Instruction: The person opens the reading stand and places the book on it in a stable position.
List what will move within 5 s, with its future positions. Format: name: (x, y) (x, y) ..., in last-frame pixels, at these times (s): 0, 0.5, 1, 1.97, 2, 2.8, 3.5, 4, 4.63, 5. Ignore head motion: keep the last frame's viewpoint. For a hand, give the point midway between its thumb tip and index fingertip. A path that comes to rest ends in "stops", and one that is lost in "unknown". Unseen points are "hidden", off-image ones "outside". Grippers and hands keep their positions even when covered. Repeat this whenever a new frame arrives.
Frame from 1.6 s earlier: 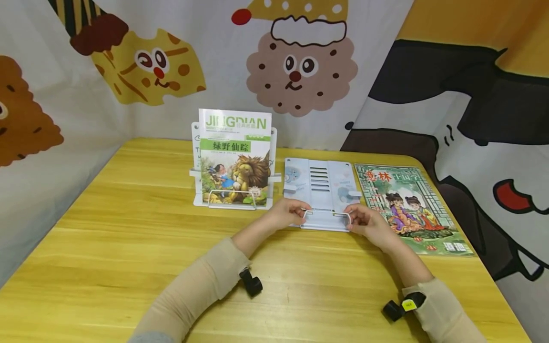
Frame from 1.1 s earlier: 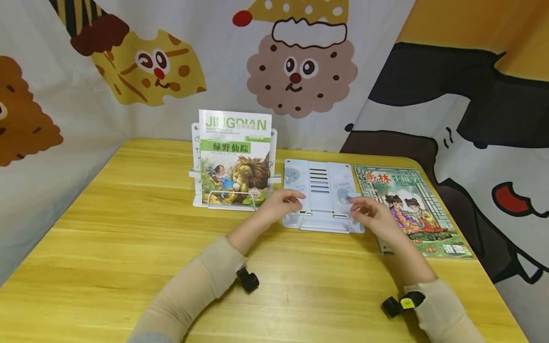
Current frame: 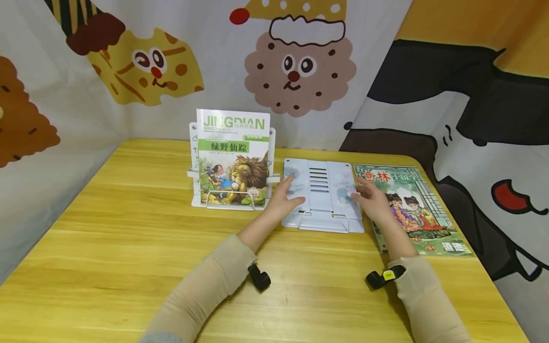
light blue folding reading stand: (320, 194) (324, 197) (329, 199) (332, 198) (332, 199) (335, 206) (341, 221) (341, 220) (343, 218) (342, 214)
left hand: (300, 186) (295, 186) (296, 187) (297, 175) (297, 174) (303, 186) (328, 223) (339, 236) (301, 213) (293, 221)
right hand: (357, 185) (361, 187) (365, 189) (374, 179) (374, 178) (376, 168) (361, 173) (353, 173) (356, 169) (354, 166)

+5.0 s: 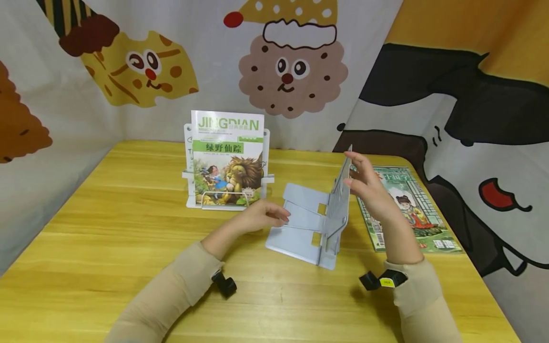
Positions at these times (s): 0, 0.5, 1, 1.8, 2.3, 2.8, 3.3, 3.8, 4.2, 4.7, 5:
light blue folding reading stand: (335, 212) (335, 212) (333, 212) (331, 213) (322, 212) (315, 213) (309, 214) (310, 212) (311, 211) (318, 210) (322, 206)
left hand: (288, 221) (288, 228) (286, 234) (285, 232) (284, 231) (284, 231) (285, 232) (292, 214) (300, 208) (305, 208) (298, 198)
right hand: (347, 165) (345, 163) (345, 164) (338, 163) (320, 163) (305, 164) (297, 166) (304, 164) (309, 166) (324, 164) (338, 161)

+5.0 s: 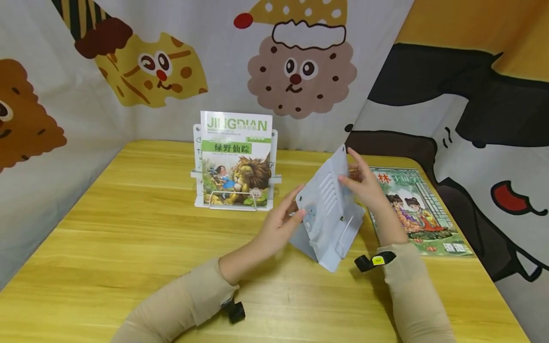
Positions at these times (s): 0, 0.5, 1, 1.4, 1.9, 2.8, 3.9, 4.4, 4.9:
light blue folding reading stand: (329, 207) (329, 199) (333, 193) (329, 183) stops
green magazine with two girls on the cover: (409, 210) (409, 210) (409, 210) (409, 210) (409, 210) (409, 210) (410, 212) (412, 226) (417, 226)
left hand: (306, 199) (294, 177) (299, 162) (298, 150) (296, 144) (354, 204) (388, 225) (388, 231) (387, 230)
right hand: (346, 162) (363, 167) (372, 169) (369, 163) (368, 158) (421, 196) (452, 212) (453, 218) (445, 221)

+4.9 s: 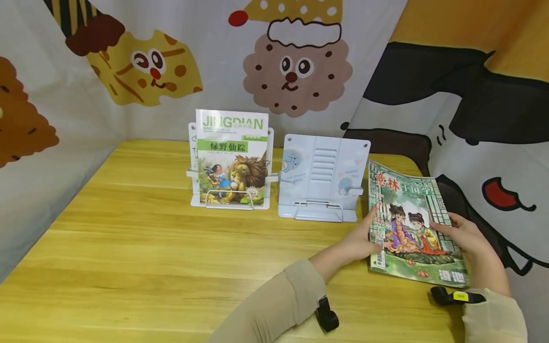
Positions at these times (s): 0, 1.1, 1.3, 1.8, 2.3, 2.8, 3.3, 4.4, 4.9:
green magazine with two girls on the cover: (412, 223) (435, 176) (432, 160) (387, 136) (365, 123) (350, 124) (343, 130) (331, 147) (328, 153)
left hand: (382, 227) (375, 192) (362, 174) (329, 146) (309, 136) (298, 135) (297, 137) (295, 144) (294, 148)
right hand: (438, 217) (491, 172) (487, 163) (440, 139) (411, 128) (392, 130) (386, 133) (373, 145) (369, 149)

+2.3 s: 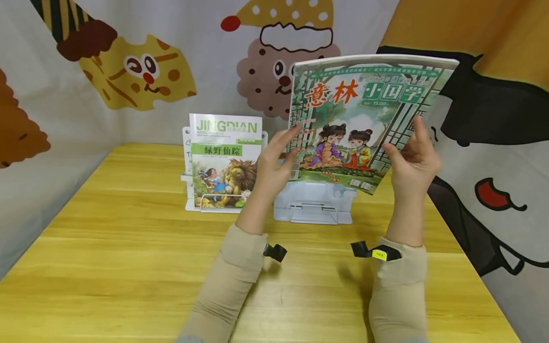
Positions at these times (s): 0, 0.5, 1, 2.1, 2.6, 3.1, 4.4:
green magazine with two girls on the cover: (357, 126) (342, 127) (335, 133) (324, 150) (322, 155) (319, 161) hidden
left hand: (302, 139) (292, 138) (291, 140) (289, 147) (288, 151) (285, 153) unknown
right hand: (402, 130) (384, 133) (378, 135) (366, 147) (362, 151) (360, 155) unknown

